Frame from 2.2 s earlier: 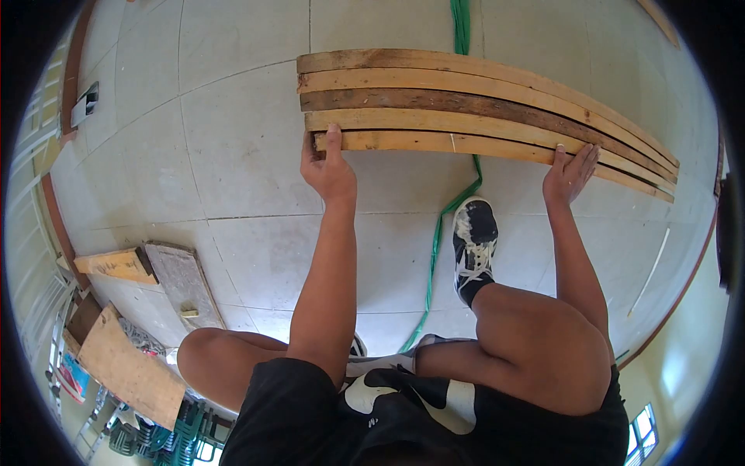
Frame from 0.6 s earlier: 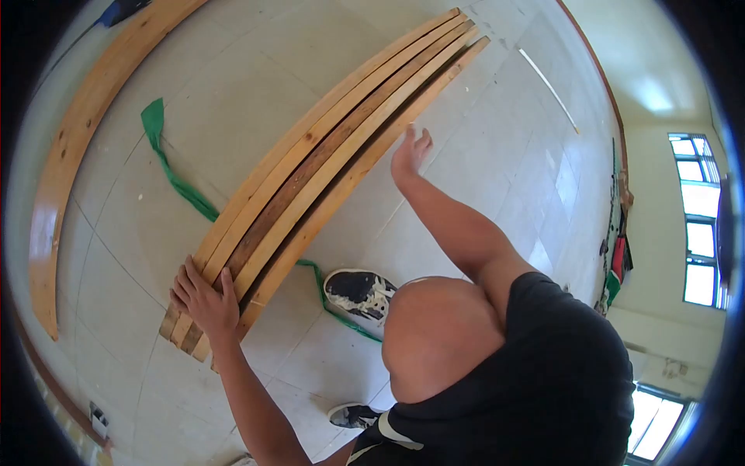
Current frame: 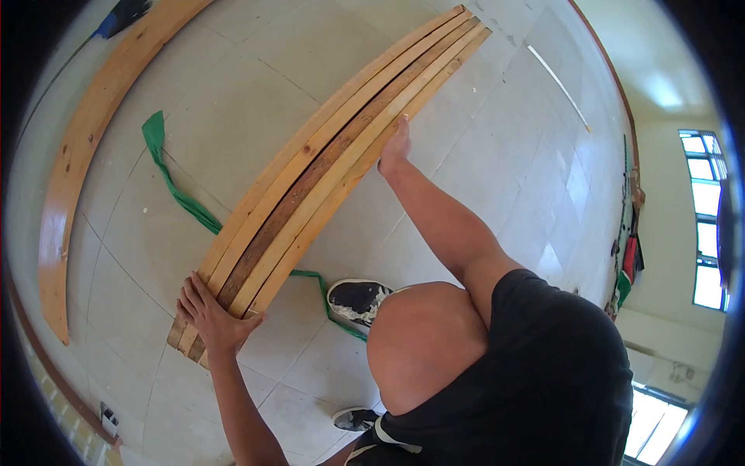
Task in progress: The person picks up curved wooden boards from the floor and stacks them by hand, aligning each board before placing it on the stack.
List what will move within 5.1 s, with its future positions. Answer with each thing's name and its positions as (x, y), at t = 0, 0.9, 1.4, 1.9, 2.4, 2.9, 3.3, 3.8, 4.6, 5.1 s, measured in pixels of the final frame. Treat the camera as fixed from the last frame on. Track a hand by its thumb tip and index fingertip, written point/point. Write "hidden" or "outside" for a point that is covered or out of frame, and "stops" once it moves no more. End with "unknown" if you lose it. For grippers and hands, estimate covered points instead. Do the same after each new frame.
curved wooden board: (338, 198) (339, 196) (312, 232) (302, 245) (269, 293) (302, 239) (313, 223) (286, 262) (307, 234) (258, 296)
green strap: (314, 275) (314, 275) (314, 275) (314, 275) (314, 275) (317, 315) (282, 344) (298, 303) (307, 298) (307, 298)
left hand: (261, 314)/(190, 274) (256, 315)/(194, 272) (253, 317)/(191, 274) (252, 316)/(194, 273) (253, 316)/(199, 273) (252, 312)/(198, 273) (250, 315)/(192, 276) (251, 319)/(193, 278) (252, 317)/(195, 279) (230, 440)/(211, 437)
right hand: (403, 116)/(397, 120) (403, 118)/(392, 118) (285, 169)/(277, 132) (187, 213)/(202, 193) (243, 312)/(262, 302) (337, 336)/(329, 327) (250, 331)/(242, 316) (140, 216)/(144, 193) (273, 287)/(210, 288) (273, 283)/(207, 293)

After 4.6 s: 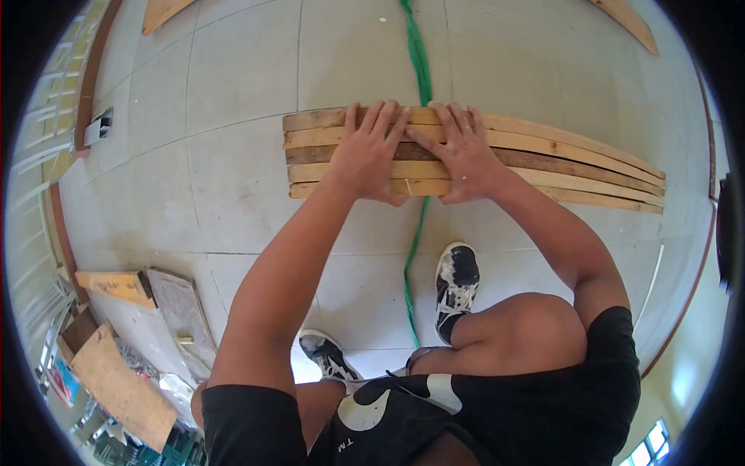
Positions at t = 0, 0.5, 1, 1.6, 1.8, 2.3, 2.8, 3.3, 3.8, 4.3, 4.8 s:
curved wooden board: (512, 192) (421, 180) stops
curved wooden board: (114, 285) (114, 285) (115, 290) (115, 286) (113, 286) (131, 301) (166, 307) (187, 304) (215, 313) (227, 282) (242, 292)
left hand: (401, 190)/(408, 109) (207, 257)/(193, 235) (152, 288)/(145, 287) (136, 270)/(139, 294) (135, 271)/(138, 291) (172, 301)/(168, 322) (167, 292)/(169, 320) (185, 299)/(196, 300) (238, 311)/(253, 308) (196, 313)/(176, 272) (187, 310)/(173, 288)
right hand: (444, 191)/(411, 131) (448, 189)/(403, 131) (454, 189)/(415, 125) (449, 193)/(393, 135) (449, 194)/(392, 134) (449, 191)/(395, 132) (451, 190)/(403, 130) (451, 188)/(404, 130) (447, 188)/(402, 129) (445, 189)/(400, 132) (441, 185)/(406, 126)

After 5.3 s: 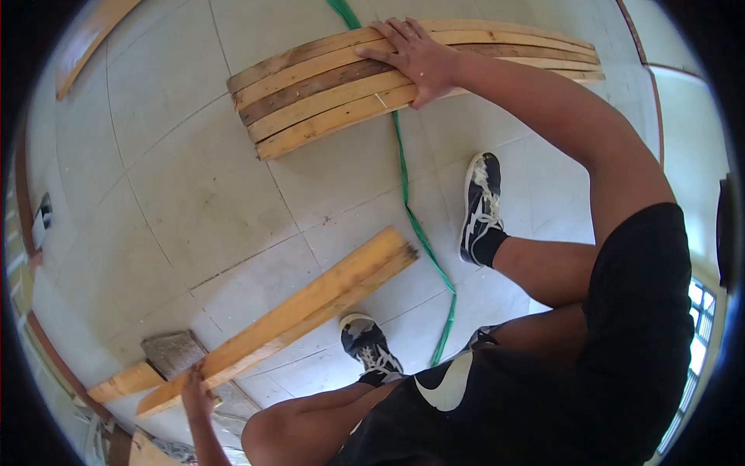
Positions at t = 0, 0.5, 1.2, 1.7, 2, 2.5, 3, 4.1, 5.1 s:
curved wooden board: (285, 323) (360, 224) (486, 165) (444, 152) (405, 160) (436, 140) (443, 127) (445, 126) (435, 126)
left hand: (206, 386)/(202, 371) (254, 334)/(246, 321) (469, 190)/(473, 168) (522, 128)/(520, 113) (535, 110)/(529, 105) (435, 141)/(434, 115) (362, 166)/(351, 142) (455, 122)/(446, 103) (413, 153)/(420, 130)
right hand: (416, 98)/(357, 52) (417, 103)/(362, 52) (425, 103)/(374, 47) (416, 97)/(375, 49) (413, 88)/(360, 36) (413, 93)/(363, 41) (417, 93)/(376, 43) (411, 88)/(372, 44) (407, 87)/(362, 43)

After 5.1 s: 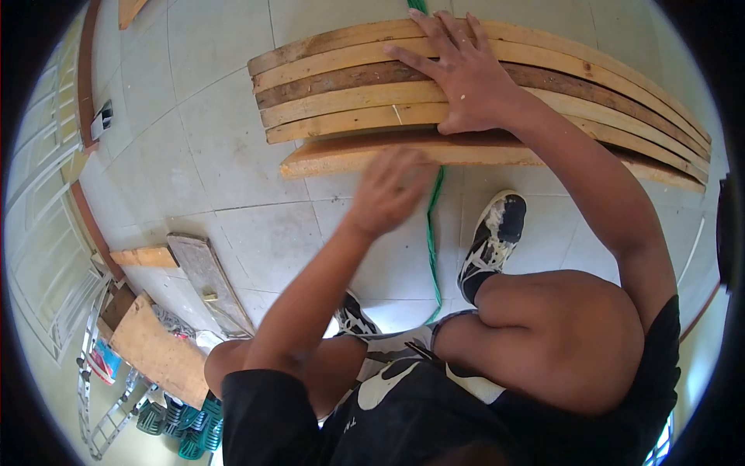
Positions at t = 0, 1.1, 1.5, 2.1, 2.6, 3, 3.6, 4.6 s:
curved wooden board: (477, 153) (470, 144) (476, 143) (469, 143) (470, 136) (515, 153) stops
left hand: (420, 184)/(430, 167) (296, 165)/(283, 149) (293, 163)/(280, 147) (289, 163)/(268, 151) (287, 163)/(280, 153) (385, 178)/(360, 182) (417, 189)/(411, 185) (409, 136)/(420, 42)
right hand: (446, 106)/(389, 48) (441, 115)/(394, 45) (445, 120)/(393, 45) (438, 126)/(397, 47) (443, 139)/(395, 49) unknown

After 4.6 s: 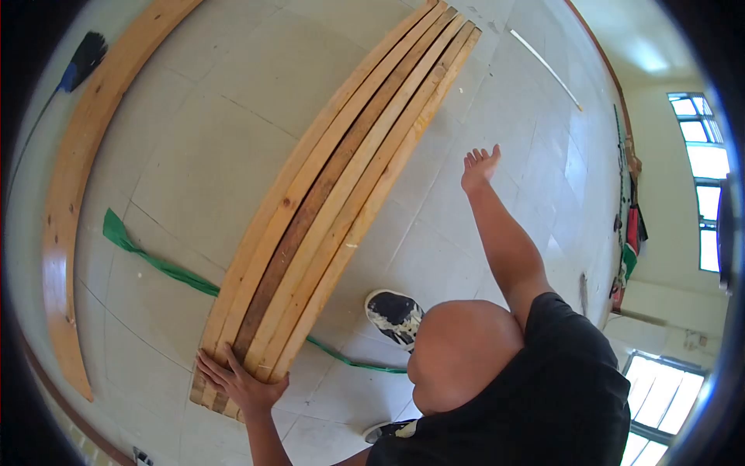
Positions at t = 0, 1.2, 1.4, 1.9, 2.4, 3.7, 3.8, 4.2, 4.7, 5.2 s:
green strap: (322, 346) (322, 346) (322, 346) (342, 339) (334, 348) (325, 372) stops
right hand: (498, 145)/(481, 148) (269, 194)/(287, 172) (286, 251)/(275, 254) (361, 353)/(360, 352) (162, 278)/(166, 265) (284, 352)/(217, 360) (286, 353)/(218, 364) (286, 371)/(217, 365) (285, 385)/(217, 371) (284, 386)/(217, 374)

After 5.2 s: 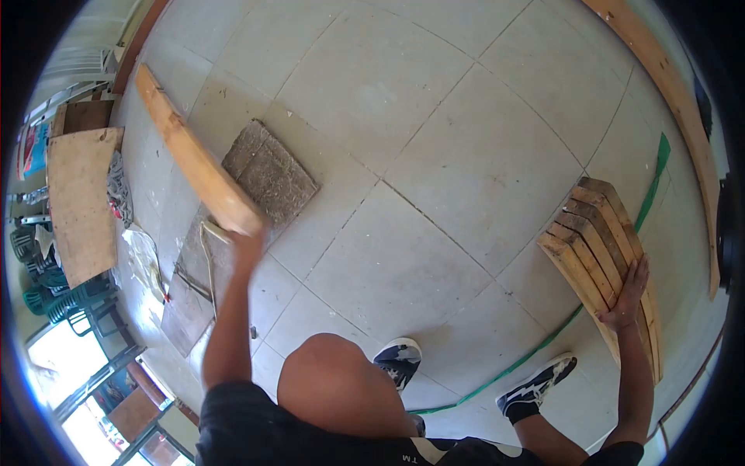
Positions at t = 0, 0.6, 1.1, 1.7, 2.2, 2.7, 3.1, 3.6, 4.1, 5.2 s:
curved wooden board: (189, 151) (238, 192) (290, 208) (289, 229) (358, 248) (365, 298) (381, 293) (401, 276) (446, 274) (561, 375)
left hand: (266, 222)/(228, 223) (259, 178)/(218, 191) (267, 193)/(254, 207) (259, 163)/(261, 167) (332, 227)/(340, 209) (343, 272)/(353, 248) (343, 259)/(356, 241) (352, 245)/(370, 223) (400, 277)/(418, 249) (583, 393)/(580, 379)
right hand: (595, 309)/(637, 258) (594, 307)/(637, 260) (594, 308)/(637, 259) (594, 307)/(637, 259) (593, 305)/(636, 260) (595, 304)/(635, 262) (582, 296)/(623, 254) (575, 302)/(614, 255) unknown

